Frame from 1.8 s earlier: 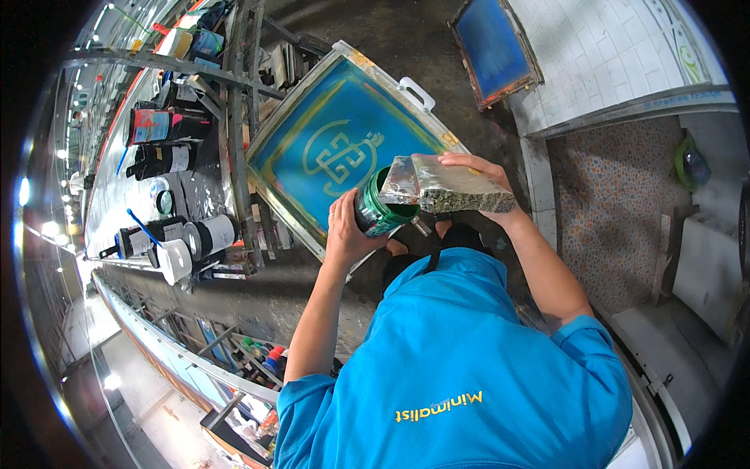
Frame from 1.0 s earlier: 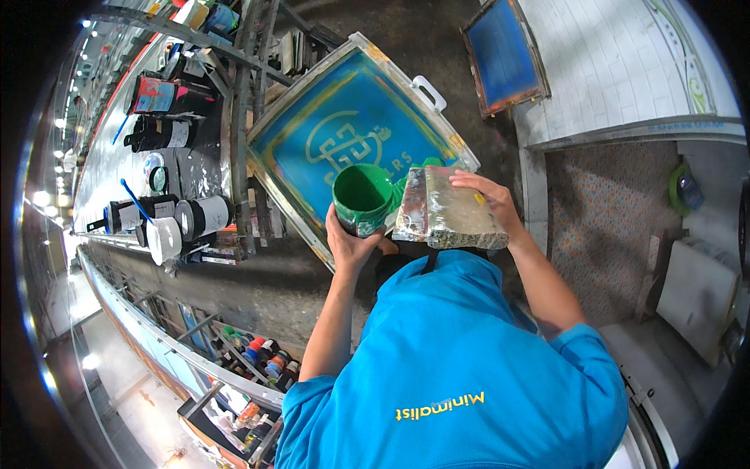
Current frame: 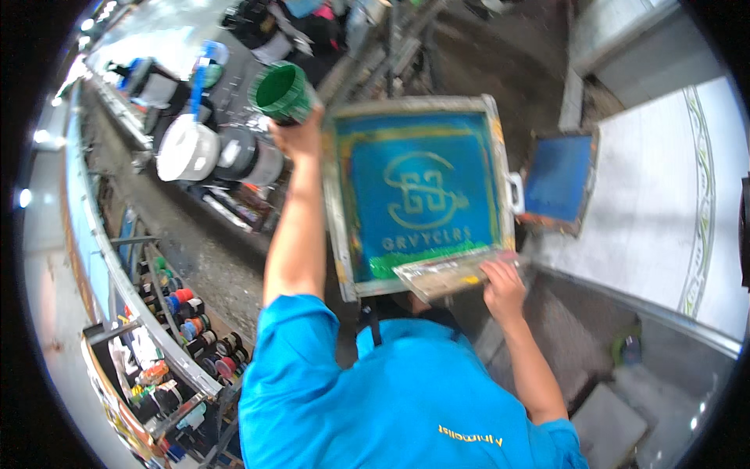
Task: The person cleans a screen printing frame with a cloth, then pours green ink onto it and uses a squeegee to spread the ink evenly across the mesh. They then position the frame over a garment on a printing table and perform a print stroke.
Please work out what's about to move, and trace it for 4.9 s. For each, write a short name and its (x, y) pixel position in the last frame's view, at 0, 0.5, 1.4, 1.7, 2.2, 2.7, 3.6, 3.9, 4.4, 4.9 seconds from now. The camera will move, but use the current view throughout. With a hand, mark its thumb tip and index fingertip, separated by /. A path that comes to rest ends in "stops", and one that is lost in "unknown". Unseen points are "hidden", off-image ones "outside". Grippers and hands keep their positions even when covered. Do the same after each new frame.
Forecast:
green ink tub: (285, 94) (252, 99) (233, 127) (233, 127) (233, 127) (233, 127) hidden hidden hidden hidden
wooden squeegee: (455, 272) (444, 289) (428, 315) (434, 326) (372, 263) (350, 268) outside outside outside outside
blue logo screen printing frame with white handle: (420, 195) (420, 195) (420, 195) (420, 195) (420, 195) (428, 238) (155, 386) outside outside outside
left hand: (321, 105)/(265, 114) (285, 103)/(239, 123) (399, 343)/(399, 321) (386, 339)/(394, 325) (340, 290)/(330, 298) (340, 299)/(335, 300) outside outside outside outside
right hand: (491, 283)/(484, 267) (464, 296)/(458, 283) (437, 332)/(431, 322) (439, 341)/(438, 328) (517, 287)/(517, 283) (523, 268)/(522, 268) (339, 468)/(335, 406) outside outside outside

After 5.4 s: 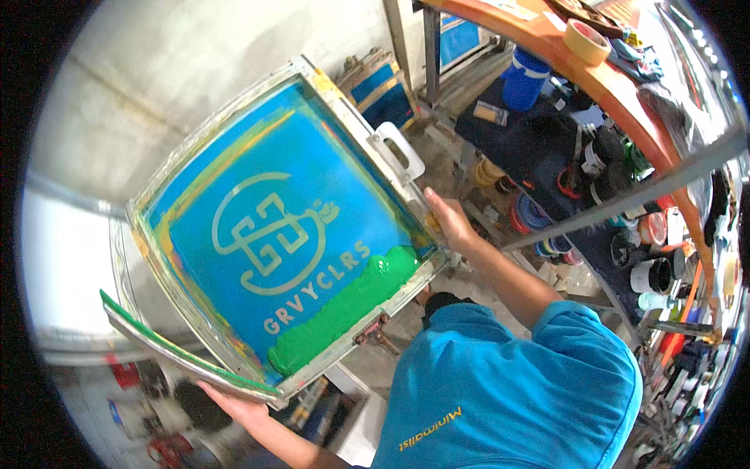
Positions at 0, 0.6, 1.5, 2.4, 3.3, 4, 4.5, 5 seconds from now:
wooden squeegee: (187, 358) (188, 383) (158, 415) (139, 363) (204, 291) (284, 294) (299, 293) (302, 272)
blue logo screen printing frame with white handle: (285, 234) (329, 373) (299, 455) (240, 453) (245, 429) (269, 388) (257, 384) (257, 384)
left hand: (196, 384)/(203, 360) (208, 395)/(211, 374) (166, 407)/(183, 413) (147, 373)/(166, 384) (188, 311)/(212, 310) (257, 292)/(275, 309) (277, 284)/(285, 287) (272, 268)/(280, 267)
right hand: (428, 192)/(419, 213) (495, 316)/(466, 290) outside outside outside (301, 456)/(292, 446) outside/(276, 459) outside

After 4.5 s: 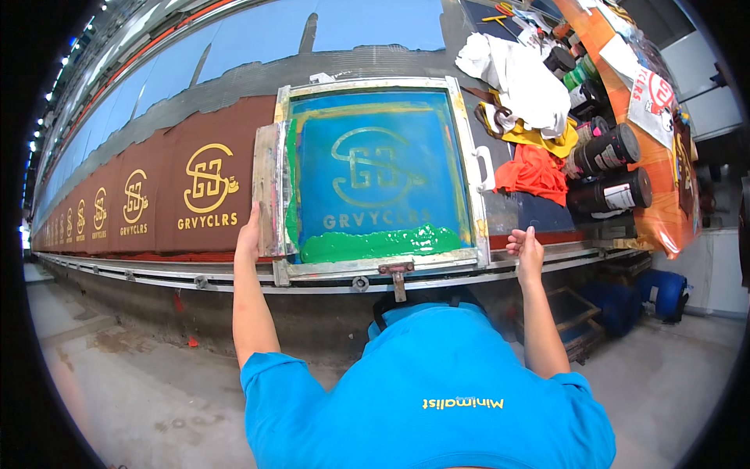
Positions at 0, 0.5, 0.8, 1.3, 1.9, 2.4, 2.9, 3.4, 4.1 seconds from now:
wooden squeegee: (275, 190) (256, 196) (251, 196) (231, 217) (231, 217) (231, 217) (231, 217) (232, 236) (111, 263)
blue logo screen printing frame with white handle: (377, 178) (377, 178) (377, 178) (377, 178) (377, 178) (377, 178) (377, 178) (310, 227) (148, 220)
brown printed fabric sample: (684, 158) (684, 158) (704, 178) (706, 175) (721, 168) hidden hidden hidden hidden
light blue printed fabric sample: hidden hidden hidden (679, 165) (706, 179) (712, 190) (712, 190) hidden hidden
left hand: (256, 203)/(269, 215) (243, 223)/(249, 230) (241, 238)/(248, 246) (238, 325)/(254, 331) (256, 327)/(267, 329) (221, 340)/(220, 330) (205, 265)/(209, 272) (210, 260)/(231, 271) (108, 317)/(131, 311)
right hand: (533, 227)/(513, 232) (625, 243)/(617, 239) (684, 215)/(689, 213) (723, 209)/(721, 212) (721, 200)/(718, 199) (719, 307)/(712, 299) (486, 291)/(484, 286) (451, 188)/(457, 190) (176, 154)/(196, 160)

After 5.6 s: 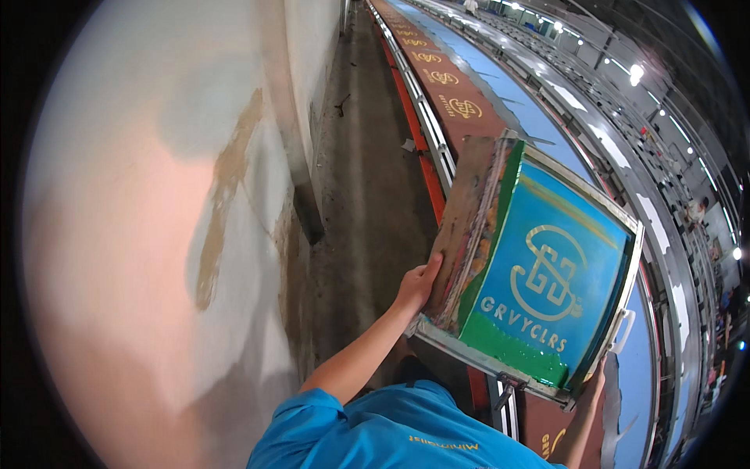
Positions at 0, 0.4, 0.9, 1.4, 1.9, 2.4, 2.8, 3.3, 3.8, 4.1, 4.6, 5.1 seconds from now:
wooden squeegee: (473, 232) (420, 114) (402, 67) (383, 46) (378, 39) (376, 40) (371, 57) (388, 55) (389, 55) (410, 54) (493, 63) (608, 138)
blue logo screen printing frame with white handle: (541, 272) (483, 150) (452, 101) (432, 73) (425, 59) (429, 68) (418, 68) (429, 76) (419, 67) (436, 70) (502, 82) (593, 135)
left hand: (435, 257)/(441, 276) (396, 123)/(407, 146) (382, 71)/(389, 89) (363, 51)/(372, 68) (361, 52)/(369, 67) (361, 51)/(374, 64) (356, 74)/(367, 87) (374, 67)/(382, 82) (374, 73)/(379, 85) (393, 69)/(398, 81) (479, 75)/(476, 86) (596, 147)/(587, 145)
right hand: (608, 353)/(591, 356) (565, 209)/(554, 224) (520, 140)/(510, 148) (500, 104)/(490, 111) (499, 81)/(492, 87) (501, 101)/(493, 108) (491, 90)/(491, 102) (498, 107)/(492, 115) (485, 89)/(477, 93) (498, 91)/(490, 99) (548, 108)/(539, 113) (610, 145)/(604, 148)

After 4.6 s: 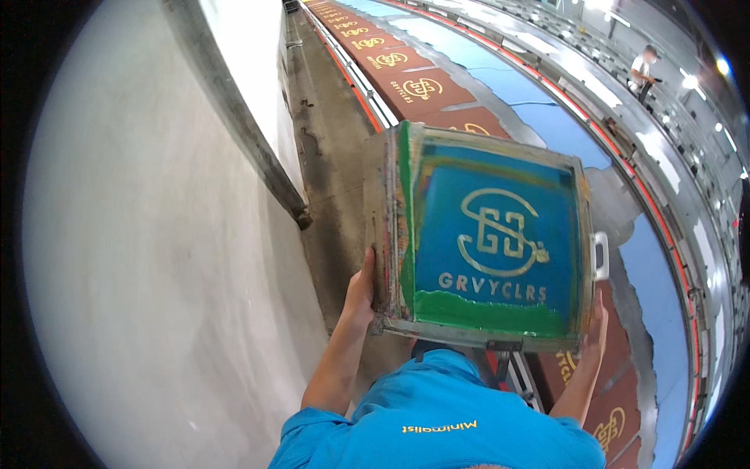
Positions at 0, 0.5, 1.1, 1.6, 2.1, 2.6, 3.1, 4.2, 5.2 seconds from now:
wooden squeegee: (389, 223) (609, 431) outside hidden hidden hidden hidden hidden hidden
blue logo screen printing frame with white handle: (492, 237) (683, 378) (676, 397) hidden hidden hidden hidden hidden outside
left hand: (365, 251)/(392, 261) outside/(594, 441) outside unknown
right hand: (601, 290)/(582, 297) (714, 359)/(701, 364) (710, 375)/(693, 382) unknown

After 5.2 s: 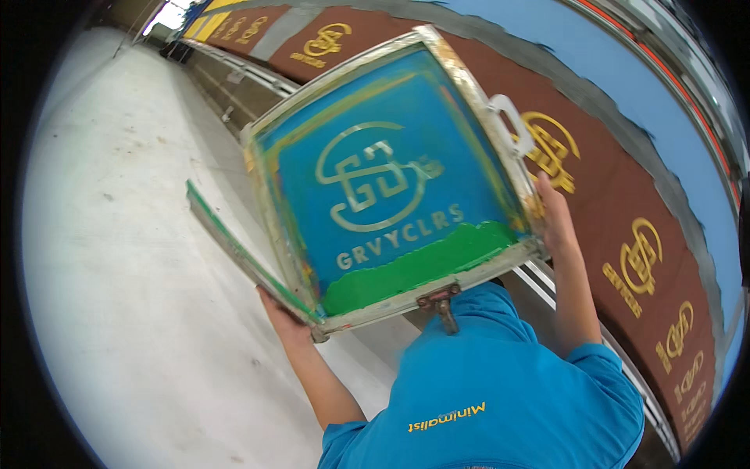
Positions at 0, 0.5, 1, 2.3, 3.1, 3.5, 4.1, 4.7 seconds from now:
wooden squeegee: (250, 258) (252, 255) (297, 187) hidden hidden hidden hidden (697, 67)
blue logo screen printing frame with white handle: (387, 188) (367, 178) (409, 151) hidden hidden hidden hidden (719, 162)
left hand: (258, 290)/(278, 270) (253, 288)/(272, 271) (277, 206)/(308, 199) unknown
right hand: (543, 175)/(517, 183) (519, 156)/(497, 169) (607, 149)/(574, 163) unknown

